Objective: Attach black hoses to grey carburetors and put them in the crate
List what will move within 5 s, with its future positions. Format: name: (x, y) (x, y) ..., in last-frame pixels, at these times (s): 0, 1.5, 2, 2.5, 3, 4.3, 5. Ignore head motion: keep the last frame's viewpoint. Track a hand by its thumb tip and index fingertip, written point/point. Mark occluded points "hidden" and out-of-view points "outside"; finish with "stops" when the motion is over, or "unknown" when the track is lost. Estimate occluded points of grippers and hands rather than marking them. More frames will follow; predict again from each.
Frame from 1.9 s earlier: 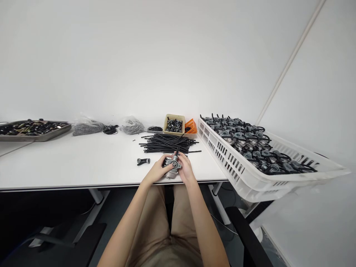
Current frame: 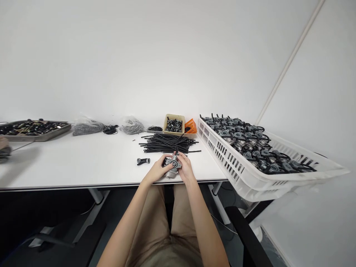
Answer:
grey carburetor: (172, 166) (172, 166) (172, 167) (171, 166) (159, 168) (154, 157) (154, 157)
right hand: (177, 155)/(177, 152) (177, 155)/(178, 152) (178, 156)/(177, 152) (174, 157)/(175, 153) (166, 153)/(163, 149) (183, 148)/(182, 148) (180, 150)/(180, 147)

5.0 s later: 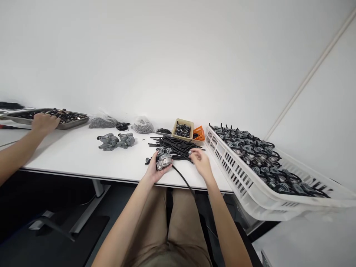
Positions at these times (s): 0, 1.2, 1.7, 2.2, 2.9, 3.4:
grey carburetor: (164, 159) (163, 160) (171, 163) stops
black rubber hose: (185, 179) (213, 172) (206, 172) (203, 175) stops
left hand: (159, 152)/(166, 154) (158, 153)/(164, 153) (172, 157)/(169, 153) (168, 155)/(166, 153) stops
right hand: (190, 156)/(190, 153) (198, 161)/(194, 160) (182, 164)/(182, 168) (181, 167)/(180, 174) (179, 167)/(181, 174) (177, 168)/(179, 174)

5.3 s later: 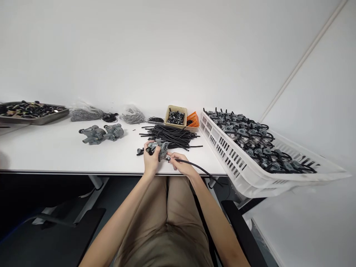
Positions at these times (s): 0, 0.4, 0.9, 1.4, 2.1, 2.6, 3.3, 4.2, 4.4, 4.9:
grey carburetor: (160, 151) (161, 152) (165, 156) (165, 158) (165, 159) (165, 161) (166, 153) (164, 151) stops
black rubber hose: (196, 165) (195, 162) (180, 150) (177, 146) (173, 148) (170, 147) (164, 155) (168, 151) stops
left hand: (159, 146)/(154, 143) (159, 145)/(158, 144) (163, 149)/(164, 146) (164, 149)/(165, 148) (164, 150)/(166, 148) (160, 146)/(167, 151) (165, 148)/(163, 142) (164, 147)/(158, 142) stops
right hand: (169, 159)/(171, 163) (171, 159)/(171, 162) (170, 161)/(177, 161) (172, 156)/(176, 160) (171, 158)/(175, 152) (172, 165)/(172, 148) (178, 149)/(180, 146) (170, 157)/(171, 157) stops

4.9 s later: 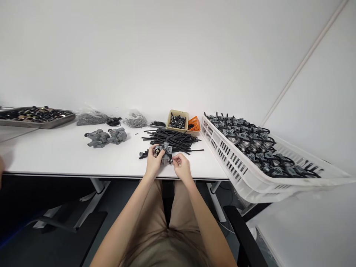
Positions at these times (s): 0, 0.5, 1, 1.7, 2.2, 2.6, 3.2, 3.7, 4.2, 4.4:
grey carburetor: (165, 154) (170, 156) (258, 149) (299, 128) (275, 135) (275, 135) hidden hidden hidden hidden
black rubber hose: (169, 156) (175, 155) (284, 143) hidden hidden hidden hidden hidden hidden hidden
grey carburetor: (98, 138) (98, 138) (98, 138) (98, 138) (98, 138) (98, 138) (98, 138) (97, 139) (115, 162) (151, 161)
metal cap with black elbow: hidden hidden (148, 155) (148, 155) (148, 155) (148, 155) (148, 155) (150, 157) (186, 168) (200, 177)
left hand: (165, 149)/(160, 145) (170, 152)/(168, 146) (168, 151)/(168, 147) (172, 158)/(171, 156) (174, 160)/(172, 159) (174, 160)/(173, 159) (134, 154)/(135, 154) (93, 145)/(90, 146) (111, 151)/(107, 160) (148, 151)/(145, 159)
right hand: (174, 161)/(173, 160) (168, 163)/(174, 148) (235, 157)/(267, 149) (288, 141)/(300, 133) (278, 143)/(286, 134) unknown

